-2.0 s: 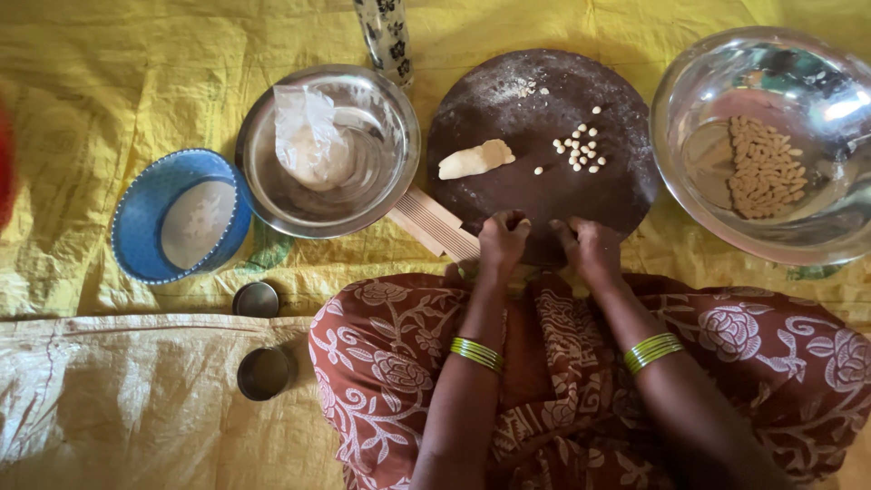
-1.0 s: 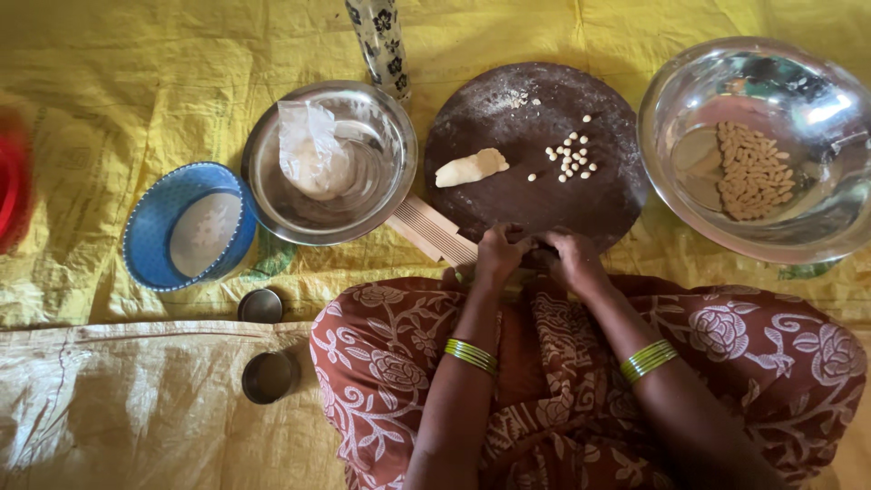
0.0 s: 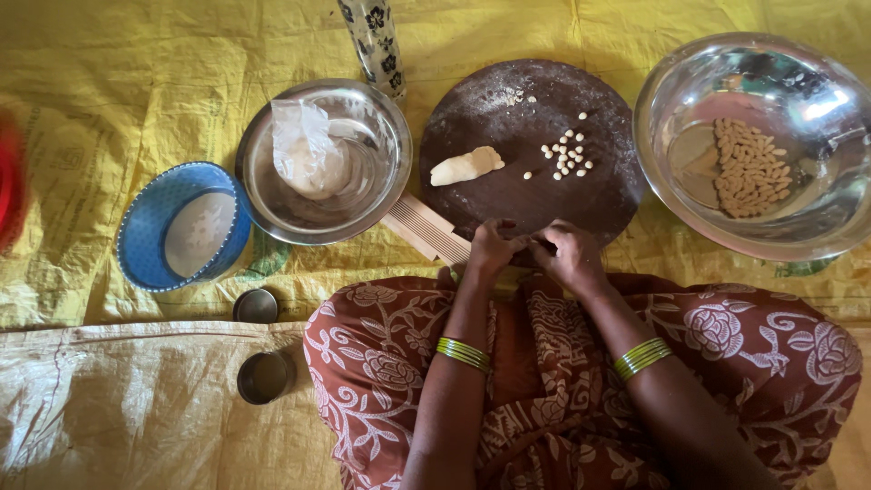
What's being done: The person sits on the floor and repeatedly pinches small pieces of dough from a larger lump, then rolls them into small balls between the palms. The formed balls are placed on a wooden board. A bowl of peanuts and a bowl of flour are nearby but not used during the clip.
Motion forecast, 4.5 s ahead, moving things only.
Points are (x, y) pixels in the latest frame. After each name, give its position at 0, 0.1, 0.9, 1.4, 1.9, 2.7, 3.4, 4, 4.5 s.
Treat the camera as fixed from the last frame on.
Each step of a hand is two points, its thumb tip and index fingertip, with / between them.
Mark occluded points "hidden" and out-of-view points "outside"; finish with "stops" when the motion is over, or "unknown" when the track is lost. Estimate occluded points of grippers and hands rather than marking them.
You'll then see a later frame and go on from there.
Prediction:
right hand: (531, 243)/(539, 237) (532, 243)/(538, 238) (539, 236)/(535, 224) (548, 237)/(551, 222) (542, 232)/(553, 229) (541, 234)/(546, 229) (548, 239)/(541, 227) (540, 251)/(544, 242) (577, 213)/(576, 202)

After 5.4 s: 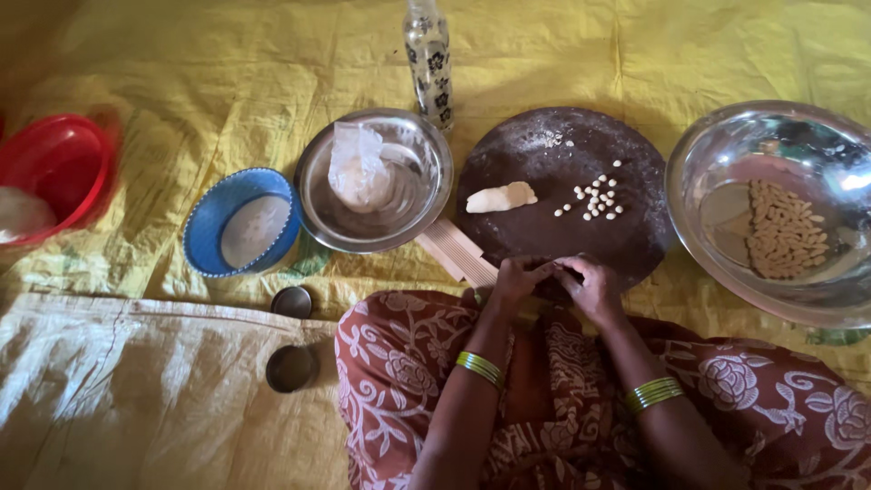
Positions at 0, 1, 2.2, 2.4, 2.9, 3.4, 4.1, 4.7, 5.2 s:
left hand: (553, 267)/(553, 263) (555, 324)/(564, 321) (553, 245)/(557, 246) (550, 241)/(551, 238) (556, 244)/(558, 239) (548, 232)/(553, 225) (550, 238)/(555, 235) (550, 238)/(555, 233) (563, 236)/(561, 228)
right hand: (557, 271)/(560, 260) (583, 322)/(578, 315) (599, 244)/(593, 234) (591, 241)/(588, 233) (594, 224)/(581, 238) (594, 233)/(596, 229) (603, 221)/(598, 224) (591, 222)/(596, 229) (602, 212)/(603, 190)

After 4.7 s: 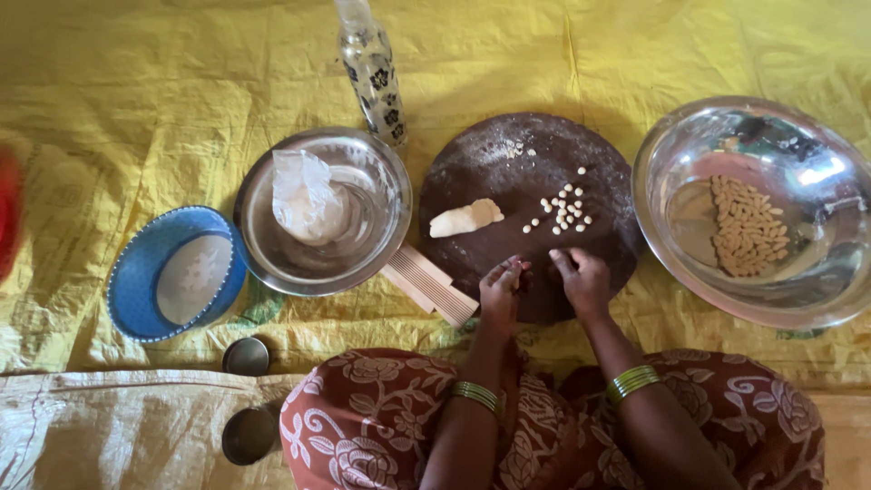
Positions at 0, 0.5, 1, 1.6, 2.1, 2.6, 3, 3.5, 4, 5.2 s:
small lump of dough: (516, 278) (523, 272) (531, 265) (532, 283) (530, 290) hidden hidden hidden hidden (502, 212)
left hand: (514, 267)/(518, 260) (527, 268)/(524, 259) (525, 268)/(518, 253) (523, 285)/(522, 268) (519, 287)/(519, 276) (525, 284)/(529, 276) (480, 245)/(515, 244) (467, 198)/(538, 190) (427, 217)/(499, 184) (433, 217)/(495, 186)
right hand: (554, 252)/(560, 257) (565, 245)/(564, 222) (536, 278)/(533, 256) (535, 290)/(535, 279) (533, 293)/(535, 287) (534, 288)/(533, 277) (542, 258)/(544, 248) (522, 275)/(505, 241) (507, 260)/(484, 223) (531, 260)/(503, 249)

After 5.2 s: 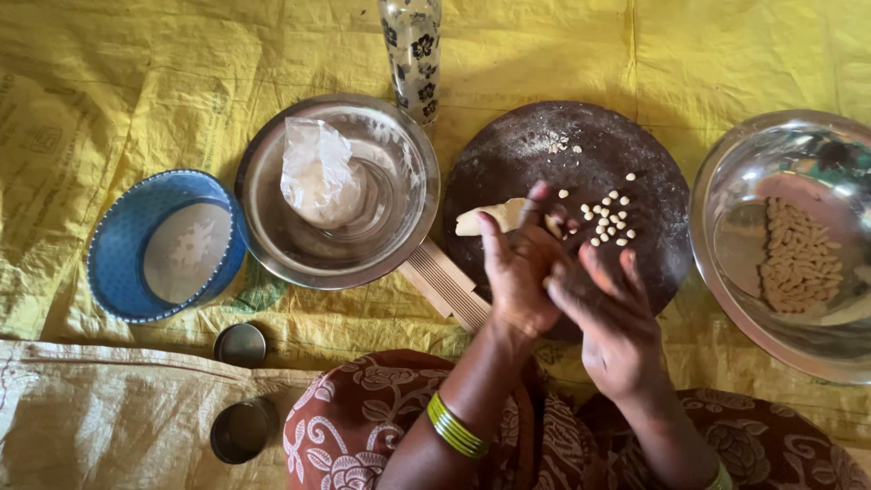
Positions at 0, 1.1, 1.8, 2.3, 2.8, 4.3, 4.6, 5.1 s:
small lump of dough: (553, 225) (559, 231) (598, 242) (529, 250) (558, 234) hidden (612, 269) (564, 207)
tiny dough ball: hidden (553, 296) (567, 253) (574, 227) stops
left hand: (471, 223)/(545, 188) (460, 225)/(557, 191) (494, 227)/(589, 208) (509, 241)/(525, 229) (552, 239)/(554, 230) (589, 268)/(588, 262) (608, 266)/(616, 268) (485, 229)/(561, 206)
right hand: (585, 292)/(554, 277) (590, 348)/(566, 311) (573, 354)/(550, 319) (572, 278)/(569, 271) (629, 245)/(628, 234) (611, 273)/(615, 259) (635, 252)/(636, 246) (564, 288)/(555, 280)

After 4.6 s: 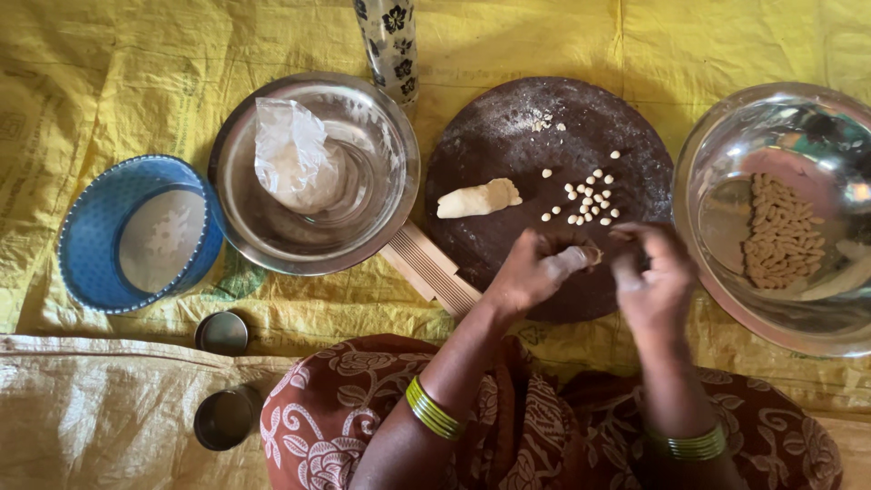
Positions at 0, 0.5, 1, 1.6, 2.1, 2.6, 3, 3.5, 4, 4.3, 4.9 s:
small lump of dough: (592, 253) (544, 190) (524, 180) (523, 198) (500, 183) (512, 187) (518, 188) (516, 188) (507, 185) (516, 187) (528, 173)
left hand: (589, 250)/(596, 253) (462, 213)/(542, 188) (456, 202)/(525, 179) (454, 213)/(524, 194) (432, 211)/(521, 175) (442, 210)/(513, 182) (448, 208)/(519, 182) (448, 211)/(526, 185) (440, 208)/(514, 180) (451, 209)/(522, 187) (442, 200)/(540, 164)
right hand: (616, 236)/(617, 230) (543, 273)/(534, 266) (541, 281)/(511, 258) (544, 276)/(523, 247) (548, 271)/(518, 257) (552, 265)/(523, 245) (543, 267)/(516, 246) (532, 278)/(511, 259) (534, 285)/(510, 268) (553, 268)/(525, 252) (580, 268)/(553, 241)

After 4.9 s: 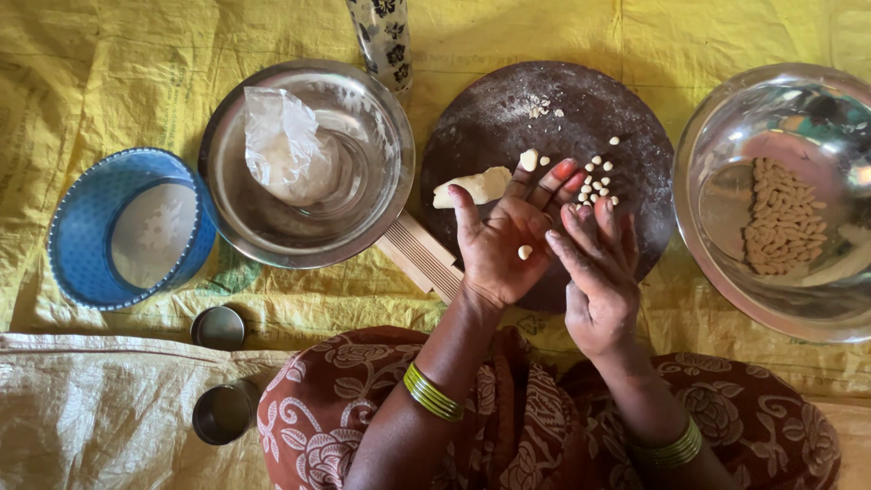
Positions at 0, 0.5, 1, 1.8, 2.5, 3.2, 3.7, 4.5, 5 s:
small lump of dough: (528, 159) (531, 156) (536, 157) (538, 158) (536, 159) (538, 159) (537, 160) (492, 203) (501, 205)
tiny dough ball: (524, 252) (523, 256) (517, 255) (520, 258) (508, 266) (528, 252) (525, 255) (551, 257) hidden
left hand: (438, 188)/(540, 149) (440, 187)/(544, 145) (442, 187)/(544, 146) (444, 186)/(546, 145) (446, 186)/(543, 148) (446, 186)/(549, 147) (446, 190)/(545, 151) (485, 206)/(508, 199) (484, 194)/(504, 206)
right hand: (582, 258)/(553, 231) (558, 264)/(533, 245) (548, 273)/(519, 250) (557, 277)/(527, 244) (539, 285)/(511, 258) (557, 289)/(535, 244) (558, 274)/(527, 255) (558, 263)/(556, 245) (544, 273)/(554, 272)

